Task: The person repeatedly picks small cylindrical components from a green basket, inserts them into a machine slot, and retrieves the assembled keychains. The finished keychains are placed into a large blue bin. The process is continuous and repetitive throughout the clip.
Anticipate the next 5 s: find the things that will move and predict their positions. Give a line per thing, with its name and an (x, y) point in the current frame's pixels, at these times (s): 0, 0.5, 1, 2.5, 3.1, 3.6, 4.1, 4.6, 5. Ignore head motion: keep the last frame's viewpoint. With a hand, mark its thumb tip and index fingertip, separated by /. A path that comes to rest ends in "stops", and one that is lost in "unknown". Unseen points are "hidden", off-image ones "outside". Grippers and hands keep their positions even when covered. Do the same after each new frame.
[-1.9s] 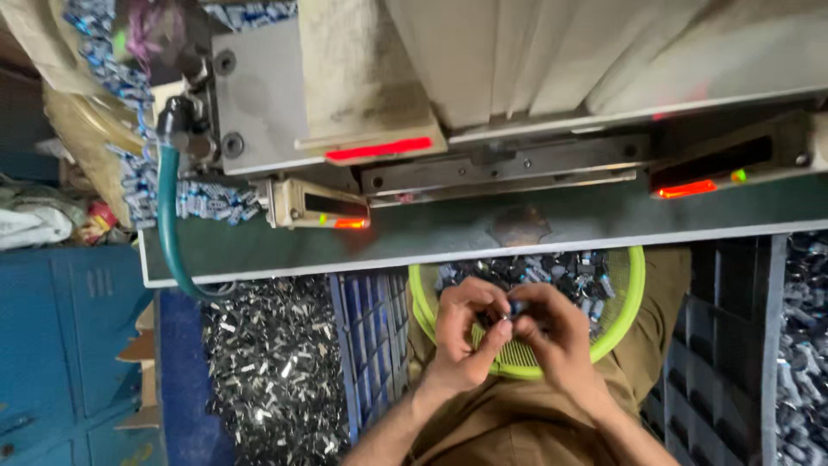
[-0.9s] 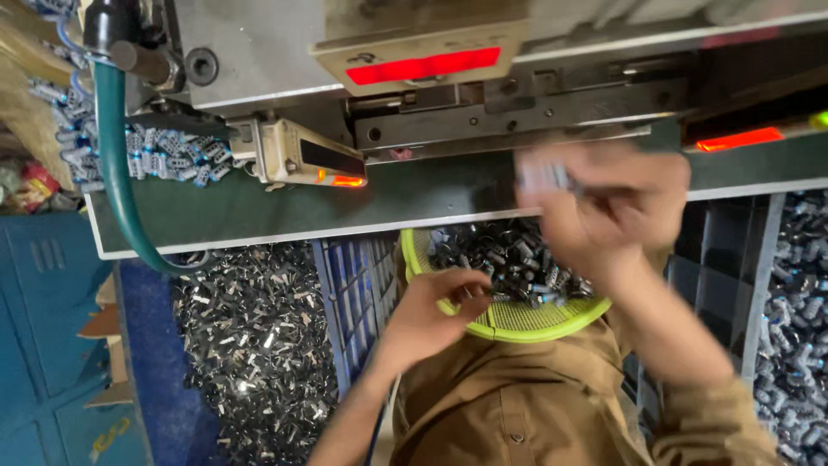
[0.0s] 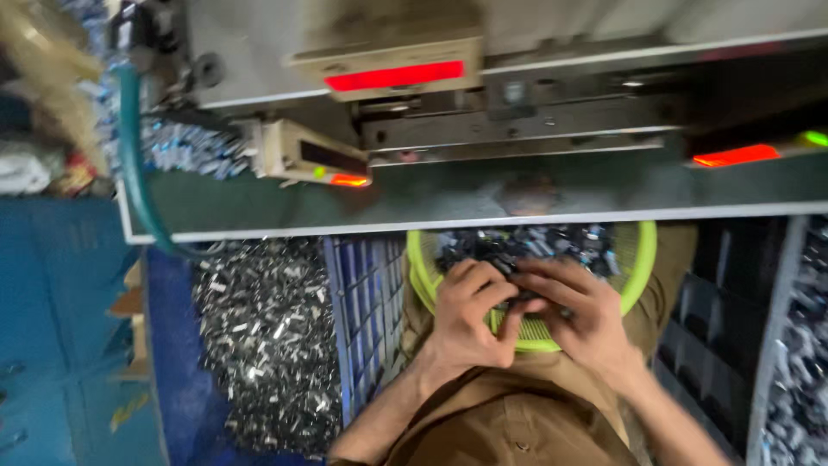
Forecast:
small grey-blue lock cylinder: (523, 290) (548, 287) (548, 147) hidden hidden hidden hidden hidden hidden
small grey-blue lock cylinder: hidden hidden hidden (549, 160) (512, 97) hidden hidden hidden hidden
small grey-blue lock cylinder: hidden hidden hidden hidden hidden (529, 300) (540, 285) hidden hidden
black-headed key: hidden hidden hidden hidden hidden (511, 301) (499, 343) hidden hidden
left hand: (512, 311)/(512, 294) (523, 311)/(539, 294) (469, 299)/(485, 301) (494, 316)/(489, 296) (488, 269)/(499, 252) (512, 299)/(517, 289) (484, 340)/(498, 325) (423, 318)/(463, 315) (419, 306)/(453, 306)
right hand: (541, 303)/(523, 276) (546, 299)/(559, 283) (564, 158)/(576, 143) (555, 173)/(579, 156) (570, 204)/(549, 200) (544, 309)/(544, 297) (550, 278)/(556, 276) (542, 104)/(525, 105) (552, 133)/(520, 97)

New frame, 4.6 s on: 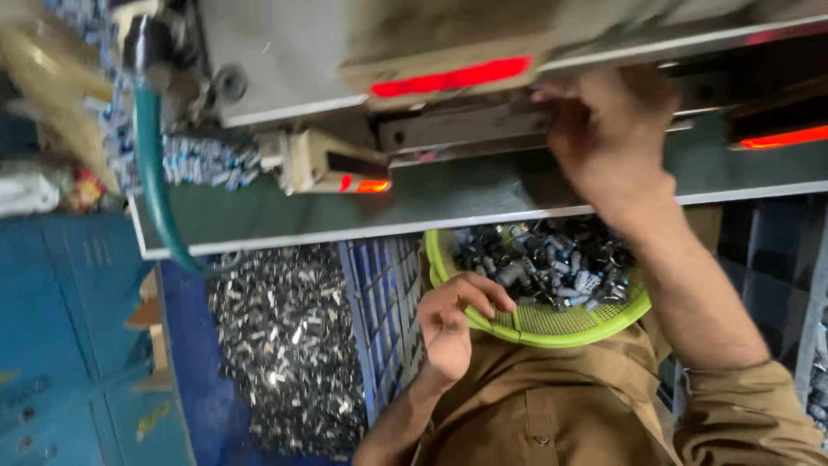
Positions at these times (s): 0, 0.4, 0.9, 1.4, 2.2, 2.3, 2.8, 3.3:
small grey-blue lock cylinder: hidden hidden (515, 279) (538, 279) (529, 61) (528, 63) (519, 75) (519, 75)
left hand: (453, 317)/(491, 310) (447, 304)/(480, 302) (510, 307)/(492, 285) (512, 305)/(525, 302) (490, 289)/(486, 275) (492, 274)/(489, 264) (527, 219)/(537, 197) (536, 238)/(542, 214)
right hand: (563, 87)/(546, 90) (578, 117)/(545, 81) (531, 292)/(522, 283) (537, 279)/(558, 265) (552, 77)/(539, 67) (570, 87)/(533, 63) (605, 265)/(608, 259) (567, 214)/(564, 202)

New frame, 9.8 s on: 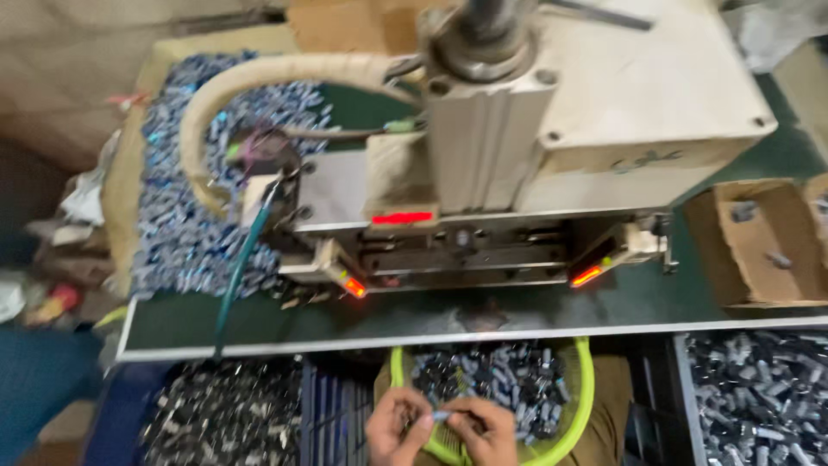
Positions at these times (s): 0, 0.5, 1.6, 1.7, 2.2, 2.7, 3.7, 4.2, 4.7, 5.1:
small grey-blue lock cylinder: (441, 416) (456, 396) (462, 238) (462, 244) (461, 246) (461, 246) (461, 246) (461, 246) hidden hidden
small grey-blue lock cylinder: hidden hidden hidden hidden hidden hidden hidden hidden (463, 394) (477, 410)
left hand: (426, 414)/(424, 407) (445, 410)/(439, 406) (365, 320)/(359, 317) (369, 309)/(362, 307) (373, 323)/(363, 326) (344, 381)/(374, 364) (370, 312)/(350, 296) (373, 344)/(364, 333) (452, 409)/(442, 392) (465, 422)/(458, 405)
right hand: (450, 413)/(441, 396) (458, 400)/(470, 379) (472, 236)/(468, 237) (479, 251)/(469, 243) (507, 372)/(511, 371) (497, 387)/(503, 386) (451, 391)/(446, 371) (453, 391)/(443, 370) (470, 417)/(480, 404) (493, 415)/(496, 402)

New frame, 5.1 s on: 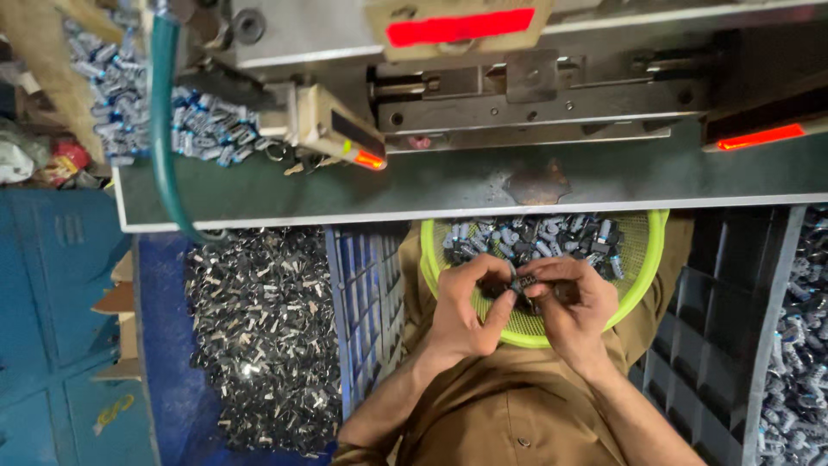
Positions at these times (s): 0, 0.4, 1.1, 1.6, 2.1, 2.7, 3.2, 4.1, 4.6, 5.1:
small grey-blue lock cylinder: (523, 282) (548, 266) hidden hidden hidden hidden hidden hidden hidden hidden
small grey-blue lock cylinder: hidden hidden hidden hidden (487, 269) (523, 261) (518, 210) (504, 85) hidden hidden
small grey-blue lock cylinder: hidden hidden hidden hidden hidden hidden hidden hidden (532, 278) (532, 80)
left hand: (510, 296)/(503, 279) (508, 300)/(500, 288) (465, 262)/(479, 251) (384, 250)/(413, 278) (459, 273)/(452, 275) (476, 296)/(484, 283) (490, 266)/(489, 249) (487, 248)/(491, 245) (518, 283)/(512, 275) (477, 257)/(474, 251)
right hand: (539, 283)/(546, 273) (542, 268)/(554, 250) (528, 248)/(544, 240) (560, 77)/(540, 77) (499, 270)/(491, 252) (526, 256)/(540, 249) (557, 71)/(555, 65) (549, 266)/(546, 248) (551, 272)/(555, 261) (551, 76)/(543, 61)

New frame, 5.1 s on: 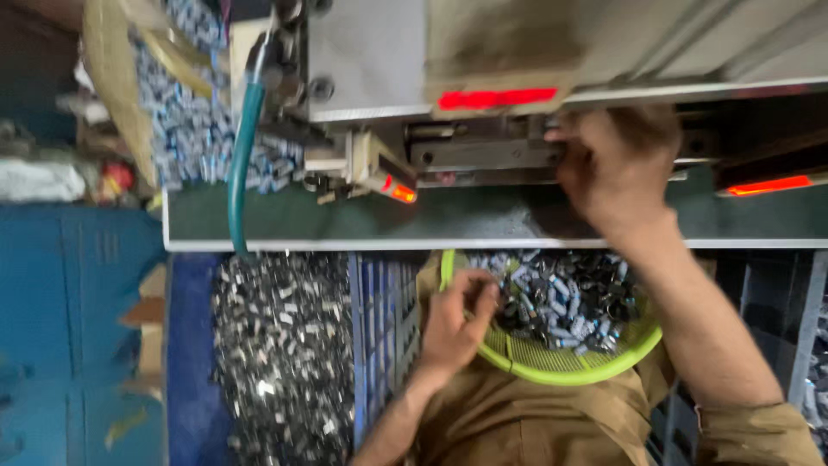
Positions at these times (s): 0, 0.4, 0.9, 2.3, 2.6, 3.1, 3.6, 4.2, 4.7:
small grey-blue lock cylinder: hidden hidden hidden hidden (531, 293) (557, 294) (549, 229) (537, 127) hidden
left hand: (497, 289)/(494, 284) (355, 349)/(391, 357) (471, 311)/(473, 311) (480, 303)/(495, 320) (507, 310)/(501, 299) (519, 319)/(518, 309) (522, 312)/(519, 300) (538, 289)/(542, 284) (568, 314)/(564, 302)
right hand: (572, 126)/(566, 113) (551, 297)/(527, 290) (506, 313)/(490, 283) (585, 142)/(573, 143) (531, 294)/(525, 272) (554, 293)/(575, 282) (578, 129)/(579, 122) (604, 278)/(597, 274) (592, 316)/(608, 314)

